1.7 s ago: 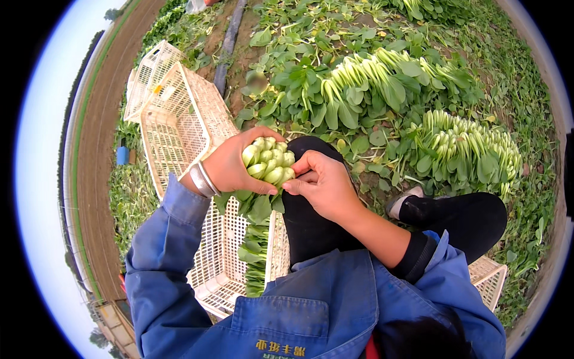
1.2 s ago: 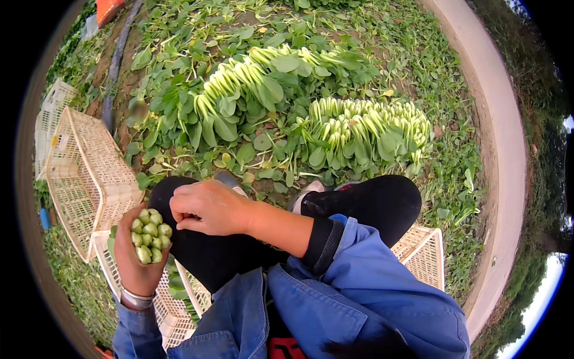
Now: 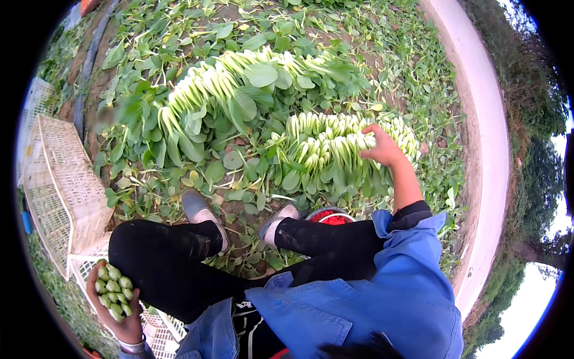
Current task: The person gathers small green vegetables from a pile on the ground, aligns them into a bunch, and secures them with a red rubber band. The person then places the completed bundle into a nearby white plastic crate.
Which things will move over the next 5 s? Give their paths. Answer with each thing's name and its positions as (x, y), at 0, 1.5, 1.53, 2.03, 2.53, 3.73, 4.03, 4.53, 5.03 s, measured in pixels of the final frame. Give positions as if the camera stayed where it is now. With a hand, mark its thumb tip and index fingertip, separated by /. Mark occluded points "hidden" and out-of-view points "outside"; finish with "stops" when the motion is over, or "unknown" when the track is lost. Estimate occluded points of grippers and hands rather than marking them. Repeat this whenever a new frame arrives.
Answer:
bunch of bok choy: (114, 291) (122, 283) (122, 284) (125, 287) (138, 299) (177, 311) (178, 317) (173, 301) (171, 306)
red rubber band: hidden hidden hidden hidden hidden (156, 271) (169, 295) (164, 266) (170, 314)
left hand: (133, 291)/(95, 266) (148, 295)/(103, 258) (147, 295)/(103, 258) (148, 312)/(111, 257) (157, 302)/(118, 273) (203, 307)/(144, 294) (202, 309)/(146, 303) (201, 306)/(130, 269) (194, 293)/(112, 284)
right hand: (358, 154)/(362, 136) (154, 275)/(155, 275) (159, 268)/(155, 273) (147, 304)/(154, 289) (386, 190)/(383, 196) (167, 260)/(144, 259) (175, 298)/(174, 299) (189, 246)/(203, 255) (192, 323)/(191, 329)

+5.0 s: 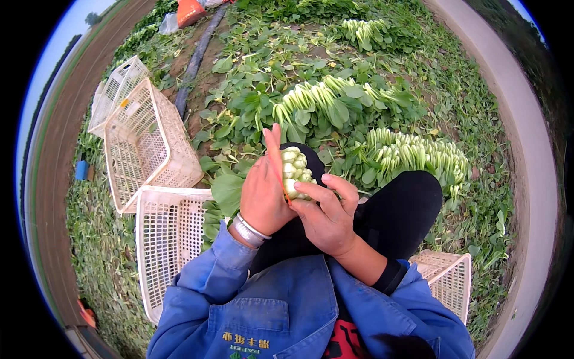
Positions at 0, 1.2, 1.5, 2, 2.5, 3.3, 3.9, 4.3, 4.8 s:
bunch of bok choy: (292, 175) (253, 201) (187, 213) hidden hidden hidden hidden hidden hidden
red rubber band: (284, 187) (270, 218) (171, 206) hidden hidden hidden hidden hidden hidden
bunch of bok choy: hidden hidden hidden hidden hidden (329, 165) (340, 175) (341, 181) (349, 171)
left hand: (306, 186)/(267, 128) (273, 204)/(255, 171) (183, 203)/(178, 202) (164, 214)/(162, 215) (361, 174)/(362, 157) (338, 161)/(332, 153) (348, 172)/(344, 176) (351, 180)/(351, 177) (365, 172)/(362, 169)
right hand: (296, 206)/(298, 203) (293, 166)/(293, 166) (370, 153)/(367, 154) (384, 175)/(387, 174) (384, 168)/(393, 168) (347, 164)/(349, 160) (361, 160)/(365, 155) (392, 174)/(396, 168) (369, 167)/(370, 161)

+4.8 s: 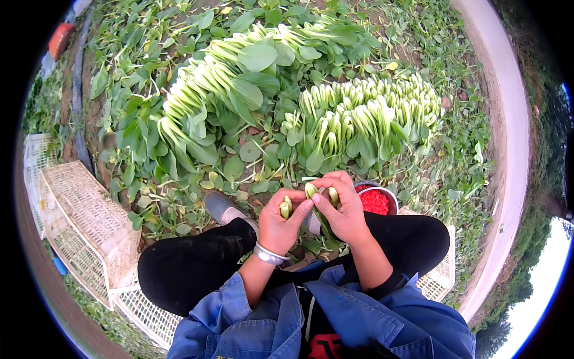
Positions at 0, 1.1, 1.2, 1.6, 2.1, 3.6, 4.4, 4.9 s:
bunch of bok choy: (286, 208) (272, 207) (268, 207) (285, 210) (293, 219) (293, 224) (285, 208) (292, 237)
left hand: (310, 205)/(304, 196) (277, 187)/(290, 180) (279, 190)/(287, 186) (303, 197)/(302, 188) (317, 216)/(321, 204) (316, 224)/(319, 209) (302, 206)/(297, 185) (313, 241)/(312, 222)
right hand: (314, 197)/(314, 183) (346, 139)/(356, 132) (346, 136)/(359, 131) (331, 142)/(340, 137) (329, 202)/(327, 178) (333, 125)/(344, 121) (319, 134)/(325, 127) (351, 207)/(353, 181)

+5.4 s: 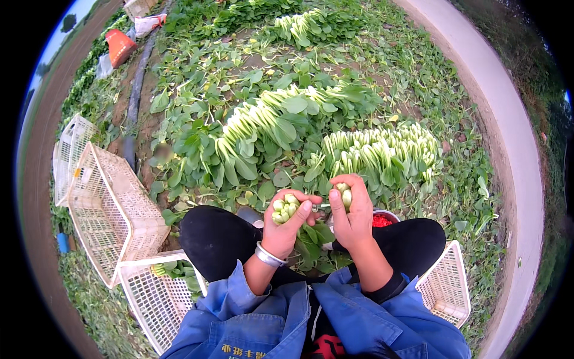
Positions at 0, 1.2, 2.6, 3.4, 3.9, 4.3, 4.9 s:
bunch of bok choy: (285, 209) (295, 211) (308, 210) (322, 227) (318, 218) (311, 213) (310, 212)
left hand: (310, 206)/(306, 198) (313, 217)/(300, 204) (328, 229)/(317, 195) (330, 236)/(331, 217) (326, 227)/(327, 203) (327, 225)/(324, 199) (327, 233)/(320, 188)
right hand: (331, 193)/(333, 176) (327, 180)/(335, 172) (326, 209)/(319, 188) (355, 167)/(364, 158) (341, 163)/(347, 157) (325, 192)/(325, 180) (323, 213)/(313, 190)

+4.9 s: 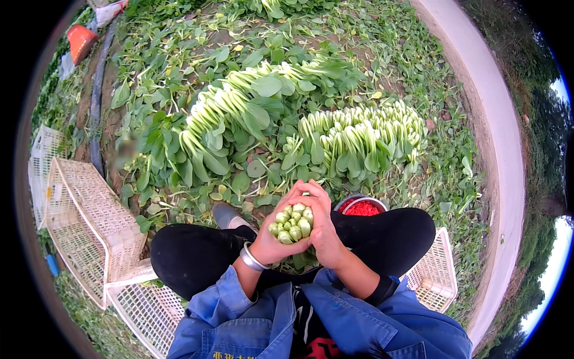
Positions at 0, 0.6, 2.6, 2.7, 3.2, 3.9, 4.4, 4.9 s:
bunch of bok choy: (292, 223) (306, 229) (284, 265) (277, 264) (162, 280) (159, 286) (160, 274) (169, 271)
left hand: (313, 244)/(301, 191) (317, 244)/(310, 215) (310, 271)/(277, 228) (305, 267)/(266, 220) (187, 274)/(154, 251) (181, 279)/(138, 258) (198, 296)/(149, 246) (203, 302)/(159, 243)
right hand: (309, 234)/(294, 198) (291, 149)/(292, 143) (311, 276)/(309, 235) (309, 275)/(299, 225) (179, 291)/(171, 232) (320, 127)/(321, 119) (199, 286)/(195, 262) (188, 288)/(192, 268)

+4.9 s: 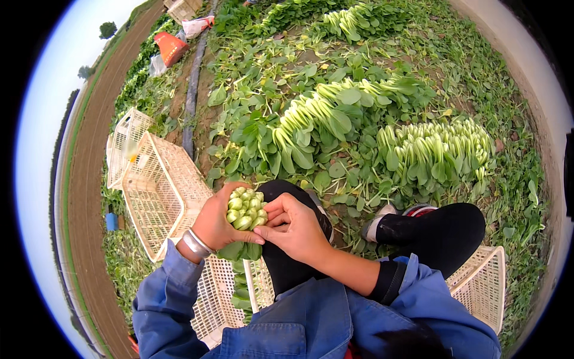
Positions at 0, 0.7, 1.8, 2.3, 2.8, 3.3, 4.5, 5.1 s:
bunch of bok choy: (246, 211) (230, 243) (234, 222) (242, 214) (248, 227) (250, 228) (235, 251) (238, 239)
left hand: (264, 245)/(246, 188) (253, 247)/(222, 224) (257, 238)/(228, 200) (254, 239)/(240, 191) (270, 238)/(235, 205) (239, 246)/(230, 201) (262, 257)/(216, 229) (264, 244)/(227, 230)
right hand: (256, 229)/(266, 214) (391, 135)/(397, 129) (270, 228)/(268, 214) (260, 237)/(272, 224) (269, 235)/(274, 219) (265, 260)/(275, 245) (378, 147)/(381, 141) (390, 143)/(394, 138)

